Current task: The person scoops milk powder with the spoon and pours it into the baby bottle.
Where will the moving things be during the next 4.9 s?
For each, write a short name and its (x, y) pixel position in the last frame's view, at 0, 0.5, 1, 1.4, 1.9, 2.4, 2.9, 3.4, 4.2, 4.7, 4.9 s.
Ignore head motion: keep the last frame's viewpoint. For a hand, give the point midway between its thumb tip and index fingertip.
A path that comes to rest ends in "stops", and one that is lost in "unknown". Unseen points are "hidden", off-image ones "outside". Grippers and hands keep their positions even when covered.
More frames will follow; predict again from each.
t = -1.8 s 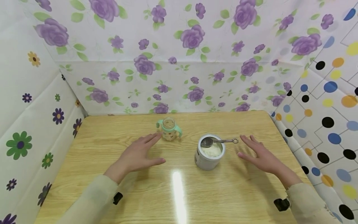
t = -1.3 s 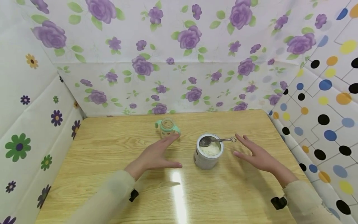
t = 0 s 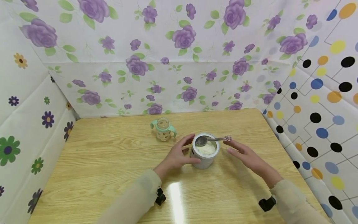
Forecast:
right hand: (223, 143) (219, 142) (217, 139) (216, 130) (213, 127) (212, 131) (217, 137) (217, 139) (213, 138) (217, 136) (218, 136)

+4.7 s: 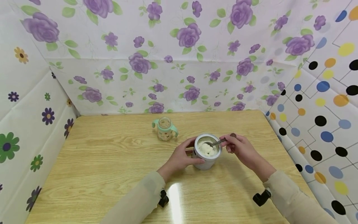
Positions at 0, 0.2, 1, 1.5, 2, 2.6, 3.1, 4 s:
left hand: (200, 147) (200, 147) (199, 148) (200, 147) (200, 147) (199, 147) (199, 147) (185, 143)

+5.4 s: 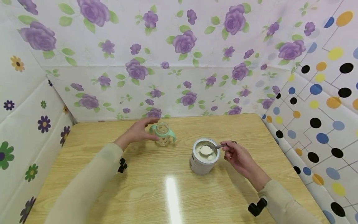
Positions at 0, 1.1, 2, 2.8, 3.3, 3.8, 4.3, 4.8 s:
metal spoon: (216, 147) (215, 147) (217, 136) (192, 115) (177, 112) (173, 118) (171, 121) (170, 122)
left hand: (158, 128) (161, 134) stops
right hand: (221, 142) (220, 141) (225, 131) (198, 108) (182, 105) (176, 109) (174, 113) (171, 115)

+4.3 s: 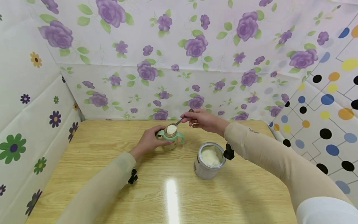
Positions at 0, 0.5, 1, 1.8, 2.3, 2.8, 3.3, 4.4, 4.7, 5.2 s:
metal spoon: (178, 123) (177, 124) (176, 127) (176, 129) (176, 129) (176, 129) (176, 126) (216, 125) (225, 133) (225, 146)
right hand: (181, 115) (179, 117) (177, 120) (176, 124) (176, 125) (176, 126) (175, 120) (220, 119) (229, 127) (229, 139)

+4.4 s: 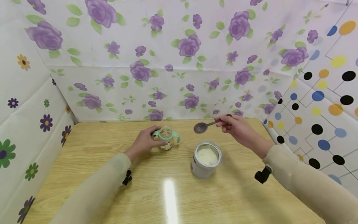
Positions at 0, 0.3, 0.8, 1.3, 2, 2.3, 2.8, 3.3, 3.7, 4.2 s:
metal spoon: (211, 124) (220, 132) (220, 144) (218, 146) (217, 148) (216, 146) (219, 152) (218, 155) (218, 155) (218, 152)
left hand: (165, 136) (162, 133) (165, 131) (185, 146) (193, 152) (195, 152) (200, 154) stops
right hand: (214, 118) (223, 125) (224, 137) (219, 142) (219, 145) (217, 145) (219, 148) (219, 148) (219, 148) (221, 147)

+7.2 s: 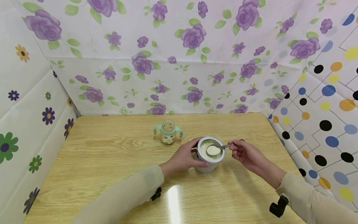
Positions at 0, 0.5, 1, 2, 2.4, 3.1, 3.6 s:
metal spoon: (223, 147) (223, 145) (223, 143) (207, 124) (193, 116) (180, 115) (177, 117)
left hand: (205, 150) (205, 150) (203, 148) (171, 127) (165, 124) (165, 126) (167, 127)
right hand: (228, 141) (228, 138) (229, 137) (213, 117) (198, 109) (184, 108) (181, 111)

